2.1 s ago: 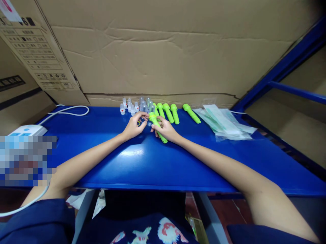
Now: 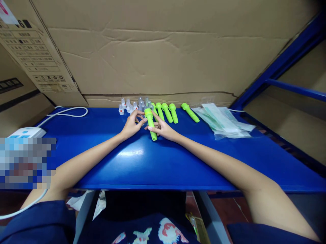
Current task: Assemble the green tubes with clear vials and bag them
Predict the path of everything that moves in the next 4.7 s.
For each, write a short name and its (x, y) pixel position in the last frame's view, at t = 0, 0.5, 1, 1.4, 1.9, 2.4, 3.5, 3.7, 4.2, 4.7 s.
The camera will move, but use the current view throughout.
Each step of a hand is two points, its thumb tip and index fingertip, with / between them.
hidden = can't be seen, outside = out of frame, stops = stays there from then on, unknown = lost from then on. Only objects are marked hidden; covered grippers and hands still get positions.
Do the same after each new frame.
right hand: (147, 129)/(149, 111) (147, 130)/(149, 111) (147, 130)/(149, 111) (148, 129)/(147, 115) (147, 131)/(147, 116) (148, 129)/(147, 119) (147, 129)/(146, 114) stops

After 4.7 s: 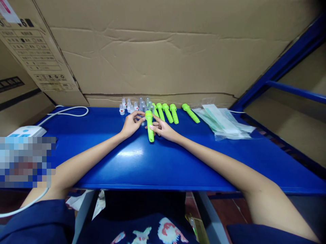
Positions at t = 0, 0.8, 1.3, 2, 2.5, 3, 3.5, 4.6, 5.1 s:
right hand: (148, 128)/(147, 113) (148, 128)/(147, 114) (148, 128)/(147, 114) (150, 125)/(149, 113) (148, 128)/(149, 114) (149, 127)/(151, 116) (150, 124)/(153, 116) (149, 124)/(154, 117) (151, 120)/(151, 124)

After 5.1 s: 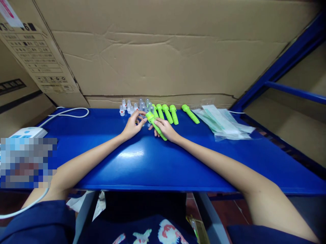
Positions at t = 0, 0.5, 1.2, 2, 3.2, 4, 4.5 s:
green plastic tube: (156, 126) (156, 127) (156, 128) (152, 129) stops
left hand: (147, 119)/(146, 115) (146, 119)/(145, 117) (147, 119)/(144, 118) (144, 114)/(140, 120) (145, 114)/(142, 121) stops
right hand: (151, 121)/(151, 125) (151, 121)/(150, 125) (149, 124)/(149, 126) (148, 128)/(148, 123) (148, 129)/(148, 125) stops

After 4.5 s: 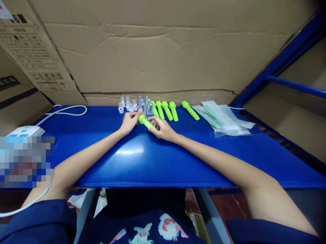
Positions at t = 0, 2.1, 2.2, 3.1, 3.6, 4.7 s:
green plastic tube: (149, 125) (148, 130) (149, 130) (149, 130) (148, 123) (151, 114)

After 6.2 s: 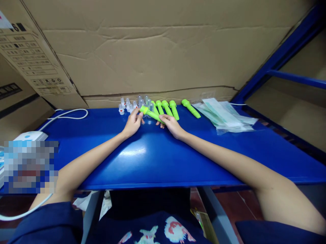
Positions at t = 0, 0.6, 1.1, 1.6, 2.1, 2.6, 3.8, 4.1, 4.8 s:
green plastic tube: (152, 115) (153, 115) (153, 115) (153, 116) (153, 118) (152, 120) (193, 93) (186, 104) (181, 108)
left hand: (145, 112)/(145, 113) (145, 112)/(145, 112) (145, 112)/(145, 112) (145, 112)/(144, 114) (145, 113)/(141, 117) (141, 113)/(140, 118) (142, 119)/(144, 112) stops
right hand: (158, 114)/(157, 121) (157, 115)/(158, 120) (154, 122)/(156, 118) (154, 121)/(155, 119) (152, 123)/(153, 122) (152, 125)/(153, 123) (191, 96)/(198, 86) (184, 108)/(191, 99) (180, 110)/(185, 105)

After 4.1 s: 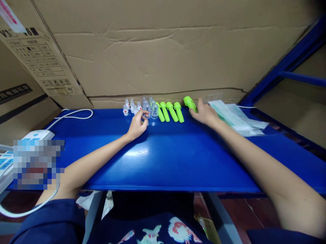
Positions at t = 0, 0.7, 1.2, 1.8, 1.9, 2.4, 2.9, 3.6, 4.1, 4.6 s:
green plastic tube: (197, 111) (197, 111) (197, 111) (199, 109) (200, 108) (200, 109) (200, 108) (173, 108) (162, 117) (156, 122)
small yellow ring: hidden hidden (143, 123) (141, 124) (141, 124) (141, 124) (143, 119) (142, 113) (144, 113) (145, 120)
left hand: (145, 121)/(149, 115) (146, 121)/(150, 115) (145, 121)/(150, 116) (141, 116)/(145, 112) (142, 120)/(145, 118) (139, 126)/(139, 125) (143, 119)/(141, 120) (141, 111)/(140, 114) (143, 110)/(143, 114) (147, 114)/(147, 118)
right hand: (189, 110)/(197, 101) (185, 112)/(190, 107) (192, 108)/(195, 106) (197, 111)/(201, 108) (197, 111)/(200, 109) (197, 113)/(200, 113) (197, 111)/(201, 113) (175, 116)/(176, 109) (167, 124)/(166, 118) (163, 128)/(162, 123)

